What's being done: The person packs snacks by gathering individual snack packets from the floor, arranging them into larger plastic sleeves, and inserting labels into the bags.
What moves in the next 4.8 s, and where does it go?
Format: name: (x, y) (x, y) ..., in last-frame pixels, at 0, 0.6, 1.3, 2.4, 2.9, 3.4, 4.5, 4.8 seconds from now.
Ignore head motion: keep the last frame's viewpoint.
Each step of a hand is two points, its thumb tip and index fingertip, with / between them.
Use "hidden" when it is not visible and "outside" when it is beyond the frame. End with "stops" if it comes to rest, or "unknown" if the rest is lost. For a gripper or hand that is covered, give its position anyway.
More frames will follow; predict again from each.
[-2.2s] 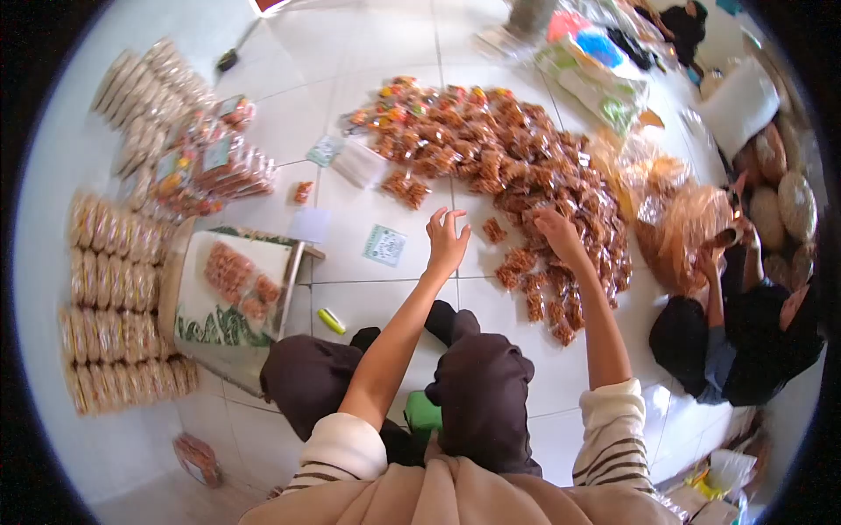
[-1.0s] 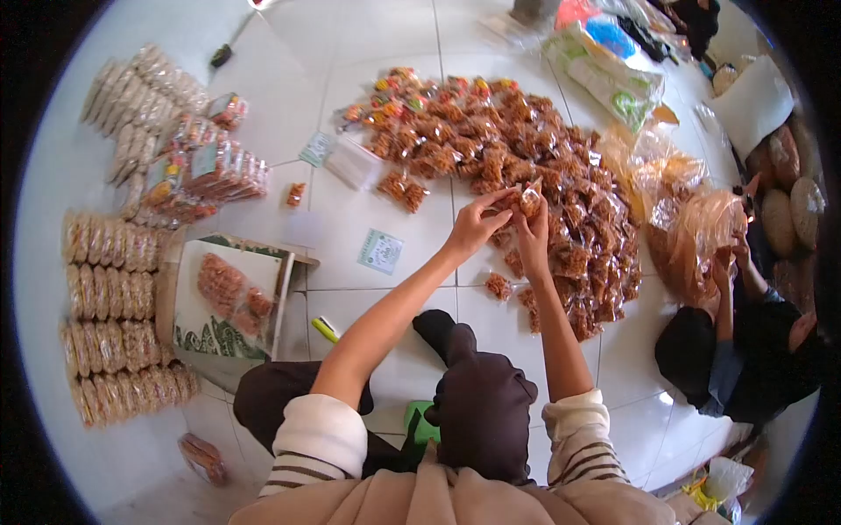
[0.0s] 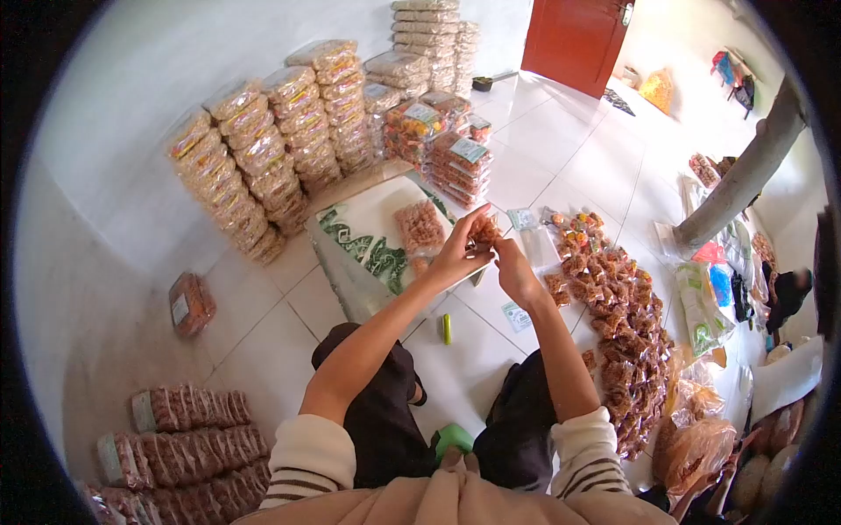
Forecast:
clear plastic sleeve of snack packets: (422, 232) (422, 232) (422, 232) (426, 247) (424, 249) (425, 250) (428, 242) (428, 240)
bunch of small brown snack packets: (484, 234) (450, 243) (496, 256) (446, 310) (440, 292) (435, 283) (437, 264) (438, 260)
left hand: (496, 251)/(485, 202) (448, 266)/(442, 222) (453, 263)/(428, 228) (440, 292)/(433, 292) (407, 267)/(403, 269) (414, 272)/(422, 275) (420, 276)/(419, 278) (422, 271)/(420, 271)
right hand: (497, 235)/(480, 224) (457, 264)/(460, 232) (496, 259)/(503, 251) (451, 306)/(444, 303) (436, 295)/(444, 286) (434, 289)/(433, 282) (435, 262)/(432, 260) (434, 276)/(445, 263)

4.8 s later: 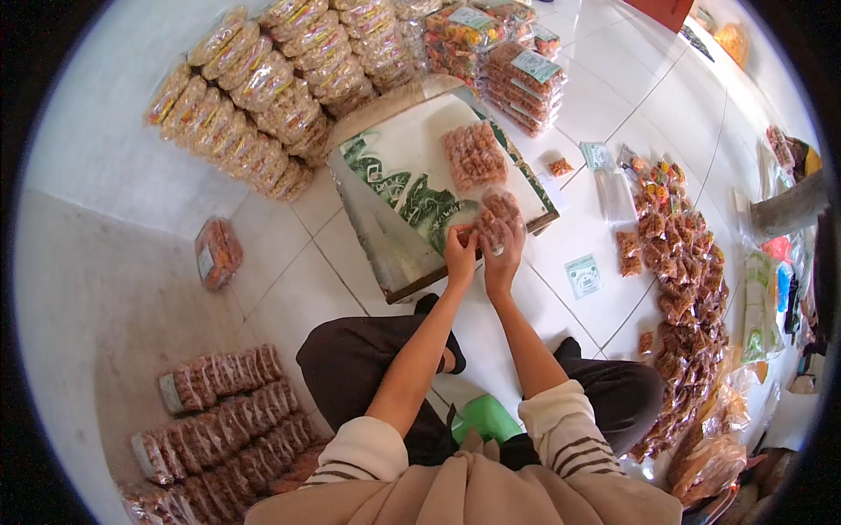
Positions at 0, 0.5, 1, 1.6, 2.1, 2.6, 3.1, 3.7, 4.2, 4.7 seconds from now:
bunch of small brown snack packets: (494, 219) (487, 207) (478, 211) (468, 202) (469, 202) hidden hidden hidden hidden hidden
small brown snack packet: (645, 343) (645, 343) (645, 343) (645, 343) (645, 343) (645, 343) (645, 343) (644, 332) (692, 294) (638, 221)
left hand: (472, 227)/(469, 226) (472, 214)/(459, 195) (464, 221)/(457, 205) (482, 203)/(457, 186) (482, 206)/(458, 186) (520, 190)/(491, 174) (646, 337)/(657, 322) (655, 337)/(649, 327) (695, 290)/(694, 284) (640, 240)/(637, 200)
right hand: (486, 237)/(503, 221) (478, 226)/(487, 204) (482, 237)/(489, 207) (499, 244)/(511, 224) (505, 222)/(511, 199) (537, 283)/(528, 261) (677, 377)/(679, 372) (638, 351)/(656, 338) (693, 309)/(702, 299) (637, 228)/(639, 221)

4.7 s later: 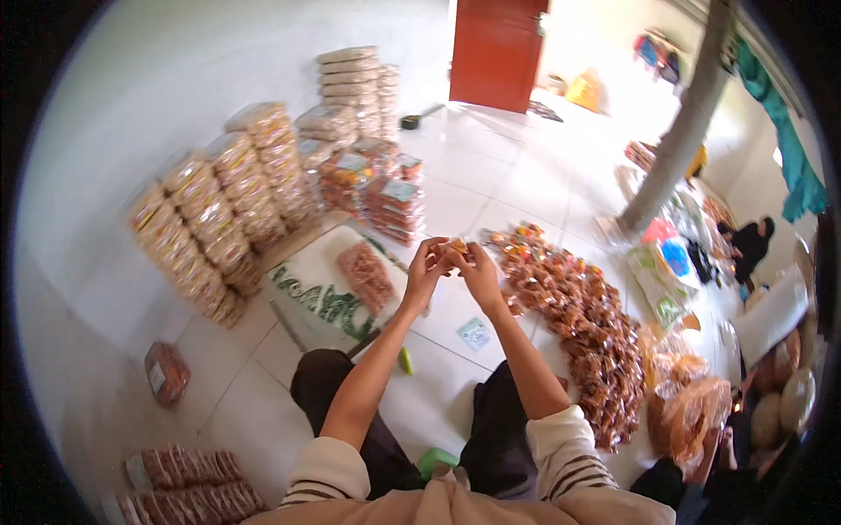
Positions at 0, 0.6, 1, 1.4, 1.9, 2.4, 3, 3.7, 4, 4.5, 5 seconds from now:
small brown snack packet: (453, 251) (430, 346) (410, 334) (393, 317) (389, 317) (387, 316) (377, 303) (361, 302) hidden hidden hidden
left hand: (450, 255)/(444, 238) (392, 343)/(366, 312) (397, 318)/(390, 294) (389, 318)/(379, 300) (372, 300)/(362, 293) (368, 300)/(370, 302) (363, 308)/(362, 311) (361, 315)/(362, 323) (371, 320)/(369, 325) (387, 285)/(384, 272) (387, 287)/(385, 276)
right hand: (451, 253)/(457, 252) (430, 345)/(428, 339) (409, 335)/(410, 331) (397, 321)/(399, 317) (391, 320)/(392, 310) (392, 320)/(392, 310) (381, 316)/(383, 308) (374, 322)/(368, 310) (381, 326)/(372, 315) (387, 305)/(388, 287) (386, 308)/(385, 295)

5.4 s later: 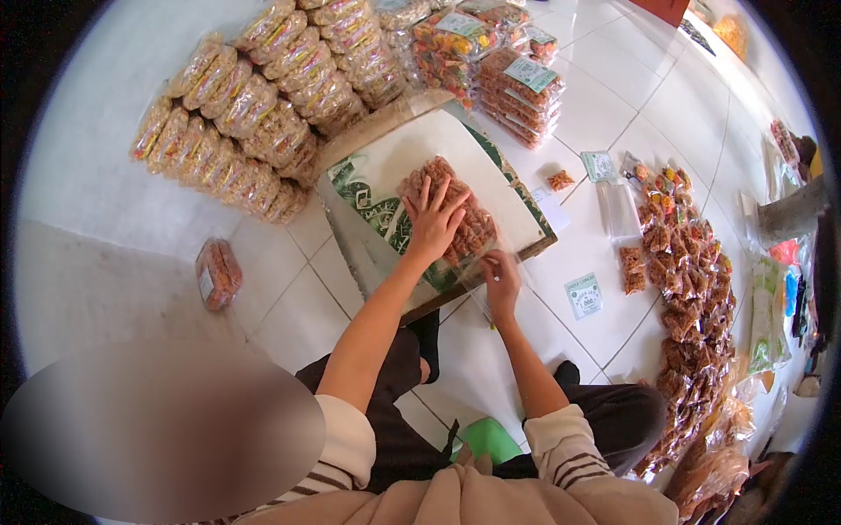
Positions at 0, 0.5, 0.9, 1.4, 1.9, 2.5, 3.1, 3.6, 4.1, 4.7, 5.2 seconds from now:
pale green printed paper label: (583, 297) (583, 297) (583, 297) (583, 297) (588, 296) (599, 289) (547, 317) (541, 321) (526, 293) (496, 291) (491, 278)
left hand: (463, 211)/(467, 195) (476, 232)/(474, 201) (486, 260)/(494, 234) (552, 356)/(550, 352) (572, 301)/(573, 278) (596, 294)/(583, 280) (538, 314)/(541, 311) (501, 330)/(487, 311) (490, 322)/(483, 322) (470, 290)/(465, 272) (470, 284)/(455, 256)
right hand: (485, 266)/(489, 255) (470, 267)/(473, 256) (497, 285)/(490, 272) (591, 346)/(588, 342) (594, 320)/(610, 309) (609, 299)/(608, 302) (560, 320)/(557, 304) (540, 338)/(544, 322) (530, 312)/(531, 299) (496, 317)/(496, 301) (493, 297)/(498, 278)

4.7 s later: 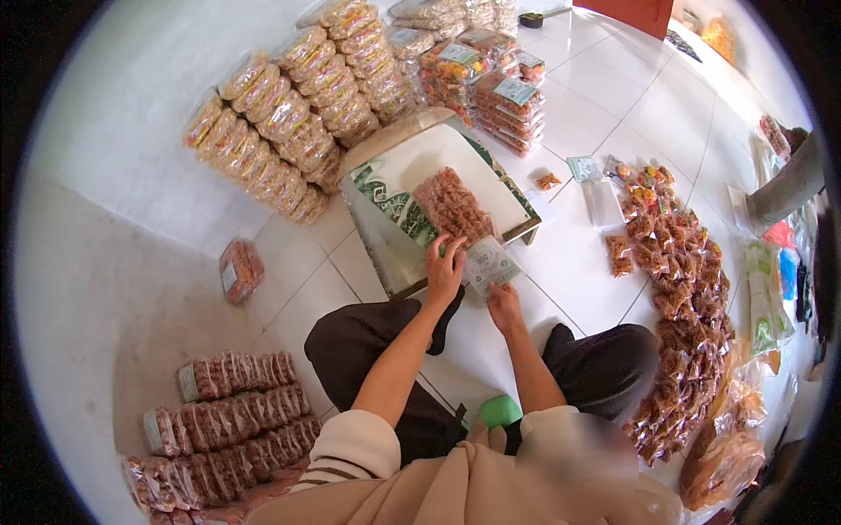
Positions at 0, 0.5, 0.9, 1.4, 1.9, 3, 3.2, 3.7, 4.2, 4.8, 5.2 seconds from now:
pale green printed paper label: (490, 264) (484, 248) (480, 248) (479, 249) (480, 245) (474, 234) (472, 229) (471, 225) (474, 222) (471, 228) (466, 228)
left hand: (465, 254)/(461, 239) (465, 248)/(453, 228) (467, 248)/(450, 230) (464, 247)/(449, 230) (467, 250)/(453, 232) (468, 235)/(434, 214) (470, 236)/(435, 214) (471, 237)/(451, 213) (472, 211)/(462, 187) (465, 215)/(463, 196) (460, 197)/(463, 183)
right hand: (490, 285)/(491, 272) (485, 263)/(490, 250) (480, 259)/(480, 246) (480, 258)/(472, 245) (483, 254)/(476, 242) (472, 247)/(477, 233) (472, 245)/(470, 229) (470, 239)/(467, 226) (488, 230)/(483, 243) (493, 274)/(490, 248) (479, 243)/(465, 220)

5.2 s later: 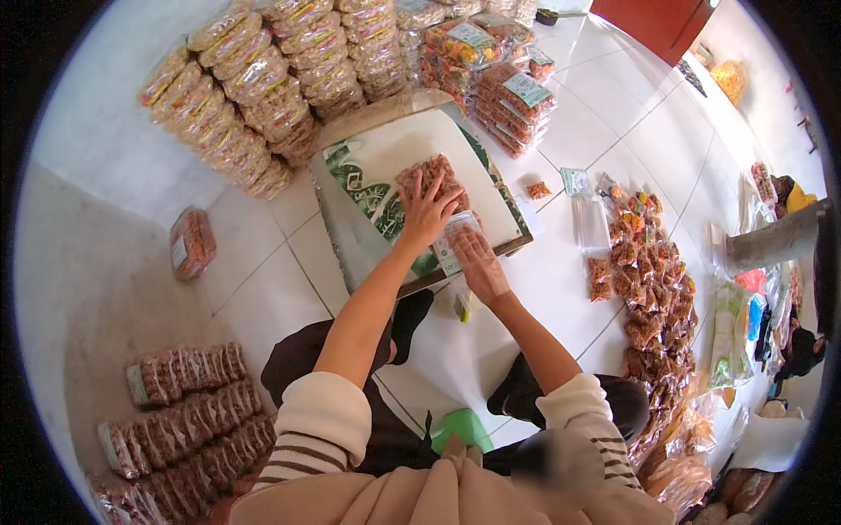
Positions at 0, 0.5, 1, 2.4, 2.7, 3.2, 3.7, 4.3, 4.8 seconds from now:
clear plastic sleeve of snack packets: (438, 206) (437, 202) (440, 202) (445, 206) (441, 209) (459, 216) (451, 225) (460, 228) (459, 222)
pale green printed paper label: (455, 241) (452, 233) (455, 229) (450, 211) (449, 215) hidden hidden hidden hidden
left hand: (452, 203)/(458, 187) (446, 195)/(451, 185) (436, 191)/(442, 178) (439, 210)/(432, 181) (475, 281)/(438, 258) (426, 235)/(422, 230) (414, 155)/(414, 144) (449, 220)/(442, 188) (437, 176)/(443, 173)
right hand: (465, 258)/(455, 231) (469, 251)/(454, 225) (463, 253)/(454, 220) (458, 266)/(465, 236) (517, 269)/(537, 270) (494, 212)/(501, 224) (512, 157)/(518, 172) (489, 226)/(493, 183) (509, 155)/(484, 172)

